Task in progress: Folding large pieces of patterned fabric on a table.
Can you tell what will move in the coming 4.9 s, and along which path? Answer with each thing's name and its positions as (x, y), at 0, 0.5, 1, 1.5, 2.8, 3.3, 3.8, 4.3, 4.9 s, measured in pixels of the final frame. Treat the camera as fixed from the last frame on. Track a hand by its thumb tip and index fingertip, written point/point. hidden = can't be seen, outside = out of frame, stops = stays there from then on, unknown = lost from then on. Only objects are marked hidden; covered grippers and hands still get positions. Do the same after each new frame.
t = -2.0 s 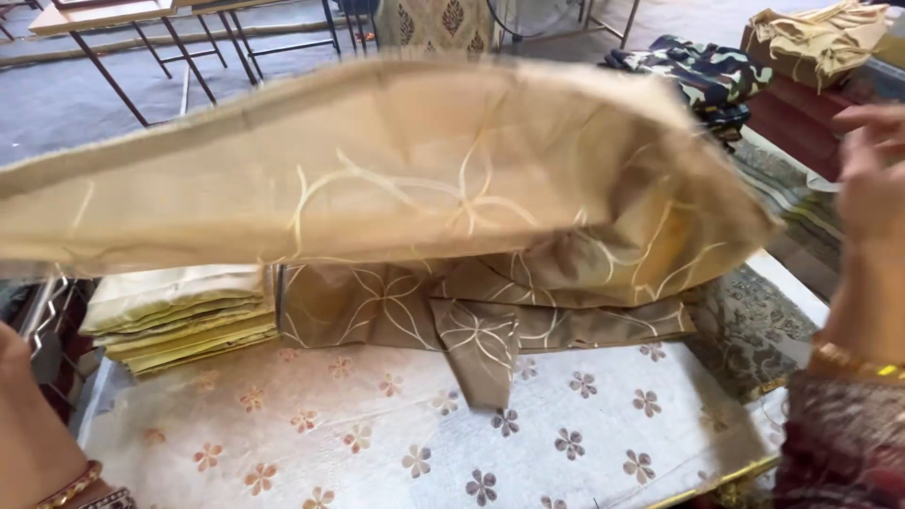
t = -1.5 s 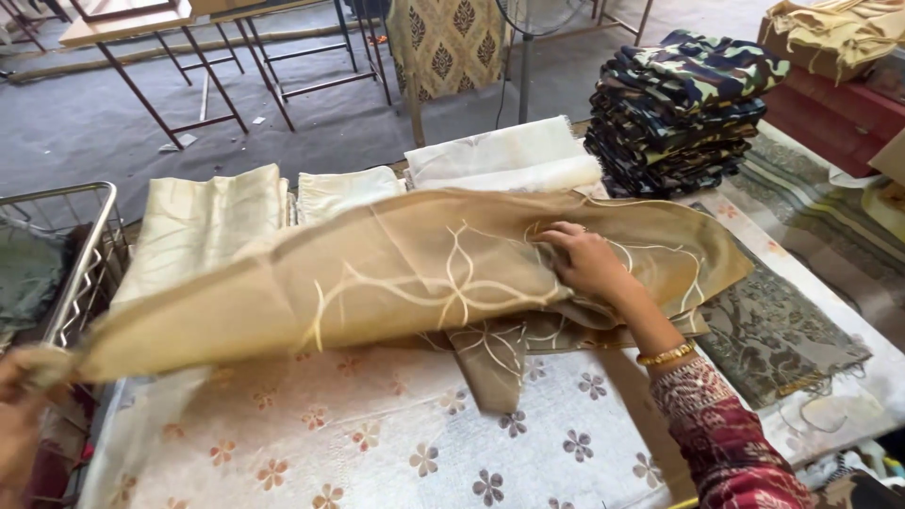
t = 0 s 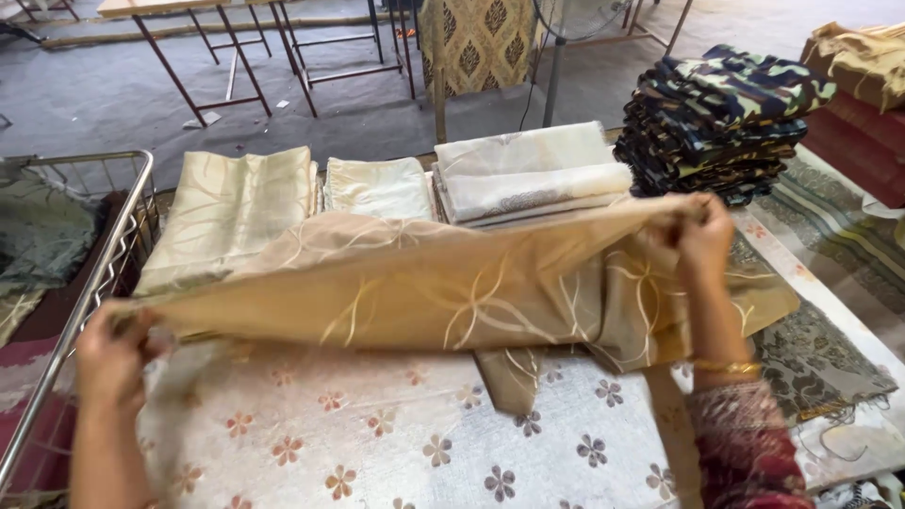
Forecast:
tan fabric with cream floral pattern: (467, 290) (457, 242) (447, 195) (440, 246) (510, 235) (508, 236) (491, 251) (463, 275) (461, 277)

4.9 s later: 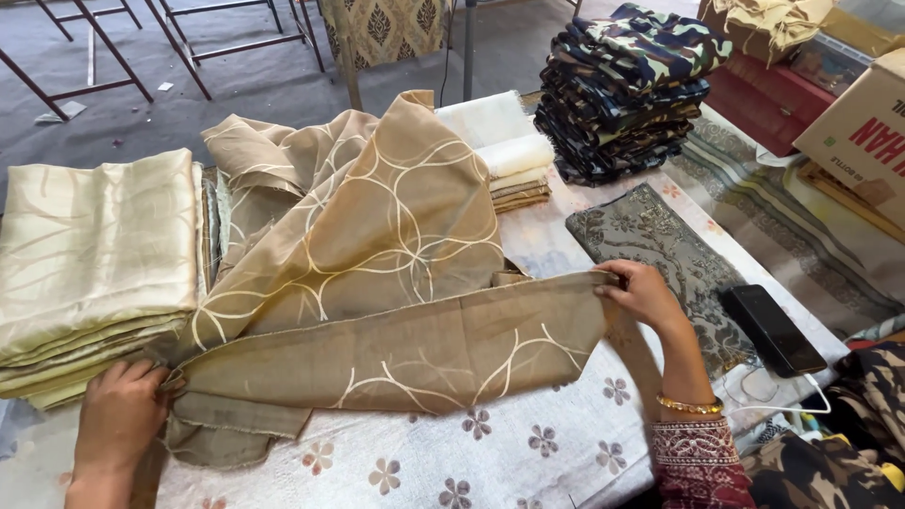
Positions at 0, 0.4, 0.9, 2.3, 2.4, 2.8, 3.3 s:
tan fabric with cream floral pattern: (389, 283) (392, 283) (389, 281) (433, 256) (439, 263) (463, 278) (469, 273)
left hand: (168, 394)/(166, 374) (169, 392)/(165, 373) (172, 387)/(168, 373) outside outside (377, 262)/(374, 228) (418, 295)/(392, 236)
right hand: (597, 291)/(594, 274) (610, 279)/(614, 274) (602, 292)/(606, 295) unknown

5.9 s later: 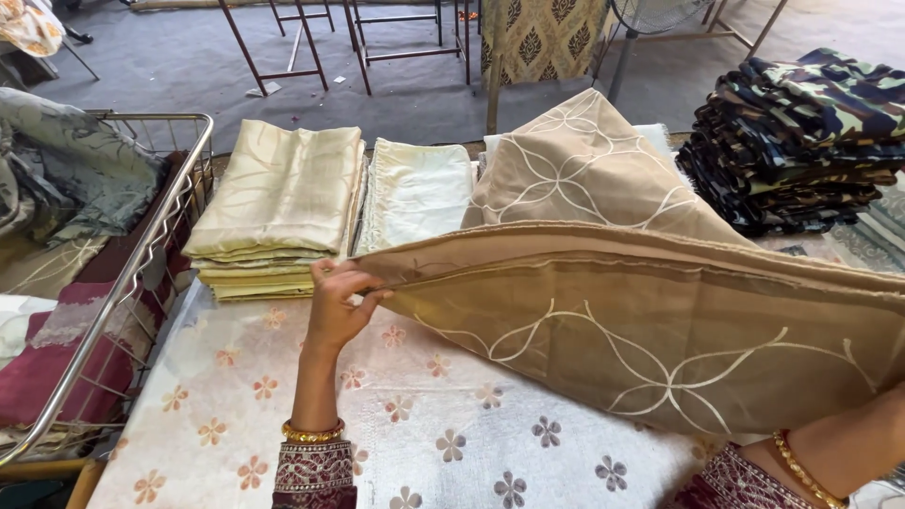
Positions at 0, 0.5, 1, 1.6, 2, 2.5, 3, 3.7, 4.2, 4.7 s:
tan fabric with cream floral pattern: (629, 276) (630, 279) (620, 274) (595, 81) (566, 248) (496, 269) (478, 265) (434, 275) (446, 326) (448, 328)
left hand: (391, 292)/(383, 288) (372, 284)/(375, 284) (303, 259)/(305, 263) outside (231, 108)/(186, 83) (247, 219)/(221, 170) (397, 409)/(420, 390) (278, 413)/(298, 391) (286, 469)/(295, 463) (283, 473)/(295, 447)

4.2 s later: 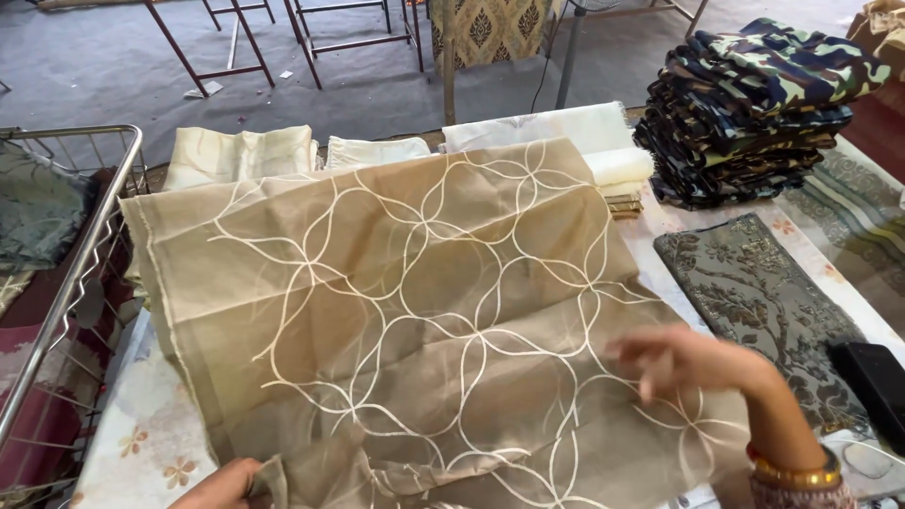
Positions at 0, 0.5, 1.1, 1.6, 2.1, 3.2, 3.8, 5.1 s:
tan fabric with cream floral pattern: (424, 325) (426, 330) (464, 373) (453, 326) (487, 314) (496, 345) (486, 290) (495, 403)
left hand: (270, 495)/(279, 487) (267, 501)/(277, 471) outside/(278, 482) (143, 328)/(159, 306) (251, 439)/(282, 422) (269, 372)/(288, 359) (306, 360)/(279, 326) (310, 443)/(302, 402)
right hand: (644, 384)/(609, 348) (633, 337)/(644, 281) (765, 444)/(741, 400) (765, 227)/(764, 214) (744, 377)/(727, 374) (763, 325)/(735, 328) (672, 312)/(709, 276) (672, 388)/(666, 330)

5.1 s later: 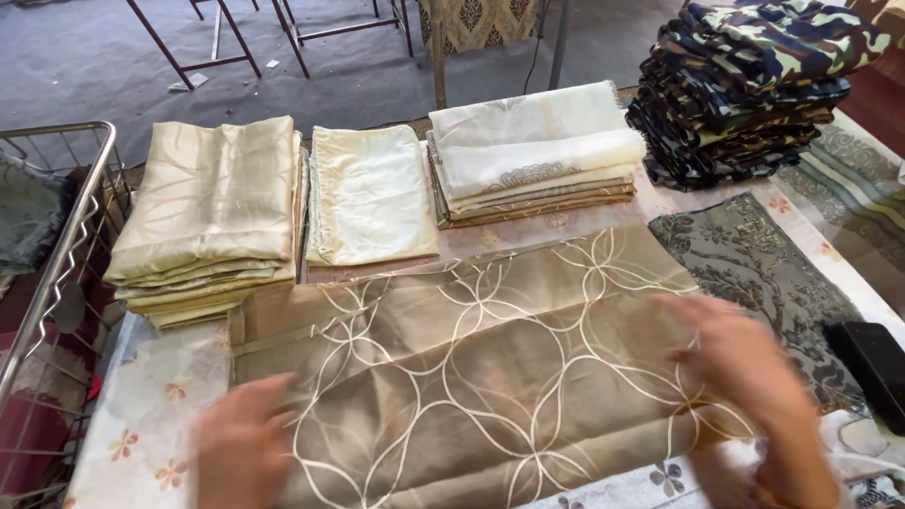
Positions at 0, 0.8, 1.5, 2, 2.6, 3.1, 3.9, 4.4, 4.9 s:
tan fabric with cream floral pattern: (481, 382) (477, 375) (471, 212) (501, 293) (486, 293) (494, 309) (503, 345) (507, 336) (534, 329)
left hand: (295, 425)/(287, 385) (356, 319)/(357, 277) (242, 208)/(261, 205) (254, 267)/(256, 262) (334, 382)/(374, 356) (327, 407)/(341, 379) (323, 270)/(321, 249) (444, 340)/(436, 295) (439, 327)/(437, 293)
right hand: (654, 363)/(649, 307) (595, 270)/(573, 219) (728, 208)/(705, 185) (764, 219)/(745, 195) (739, 306)/(723, 294) (734, 324)/(711, 305) (687, 213)/(703, 195) (698, 295)/(730, 251) (721, 283)/(751, 243)

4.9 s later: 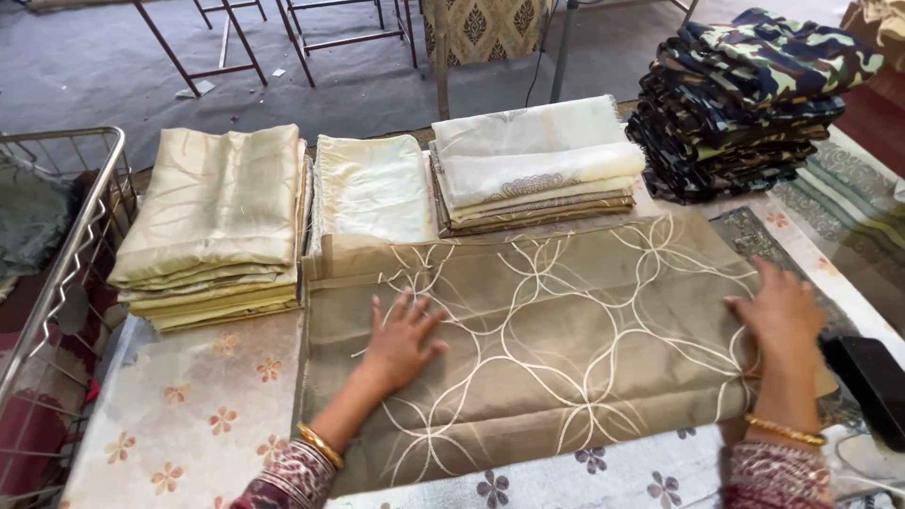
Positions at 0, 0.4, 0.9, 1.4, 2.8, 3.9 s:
left hand: (442, 343)/(440, 309) (345, 308)/(339, 275) (355, 318)/(334, 299) (359, 324)/(329, 279) (353, 278)/(343, 272) (344, 306)/(319, 265)
right hand: (725, 302)/(754, 262) (552, 334)/(537, 284) (416, 341)/(385, 287) (394, 328)/(382, 312) (703, 235)/(737, 203) (732, 254)/(737, 229)

